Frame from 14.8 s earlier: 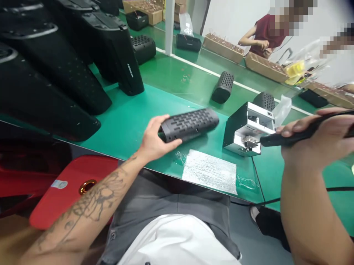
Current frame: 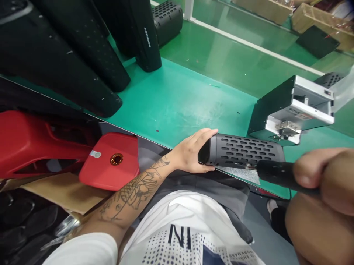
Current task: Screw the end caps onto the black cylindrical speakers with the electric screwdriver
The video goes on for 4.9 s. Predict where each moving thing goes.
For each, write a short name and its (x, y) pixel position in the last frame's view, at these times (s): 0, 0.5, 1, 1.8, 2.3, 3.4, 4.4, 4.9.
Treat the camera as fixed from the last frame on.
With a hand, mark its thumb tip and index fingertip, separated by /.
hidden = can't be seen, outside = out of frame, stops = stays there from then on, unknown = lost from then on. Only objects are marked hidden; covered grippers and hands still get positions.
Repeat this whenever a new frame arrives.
black electric screwdriver: hidden hidden (309, 217) outside outside (353, 184) outside (332, 183)
black perforated cylindrical speaker: (242, 152) (233, 152) (229, 151) (236, 144) (245, 150) (247, 152) (241, 149) (240, 150)
left hand: (212, 167)/(220, 130) (215, 169)/(220, 132) (215, 167)/(217, 132) (260, 177)/(289, 171) (225, 161)/(237, 134) (229, 164)/(239, 136) (212, 161)/(219, 127) (214, 165)/(219, 125)

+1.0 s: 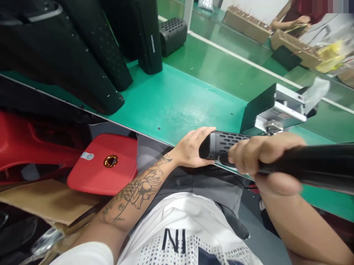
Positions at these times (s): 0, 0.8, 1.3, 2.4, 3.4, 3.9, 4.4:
black electric screwdriver: (293, 162) outside outside (324, 162) (325, 151) (307, 152) (289, 151)
black perforated cylindrical speaker: (227, 146) (232, 140) (240, 145) (242, 145) (238, 142) stops
left hand: (215, 161)/(216, 129) (254, 167)/(277, 160) (224, 156)/(233, 131) (227, 158)/(234, 132) (212, 155)/(219, 123) (214, 159)/(218, 122) (216, 162)/(219, 121)
right hand: (286, 197)/(264, 166) outside/(327, 108) outside outside outside/(339, 144) (329, 164)/(319, 149) (301, 154)/(314, 158)

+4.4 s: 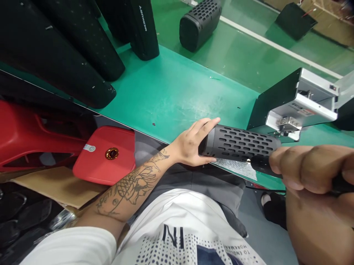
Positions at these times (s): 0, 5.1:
left hand: (214, 165)/(219, 119) (204, 151)/(217, 122)

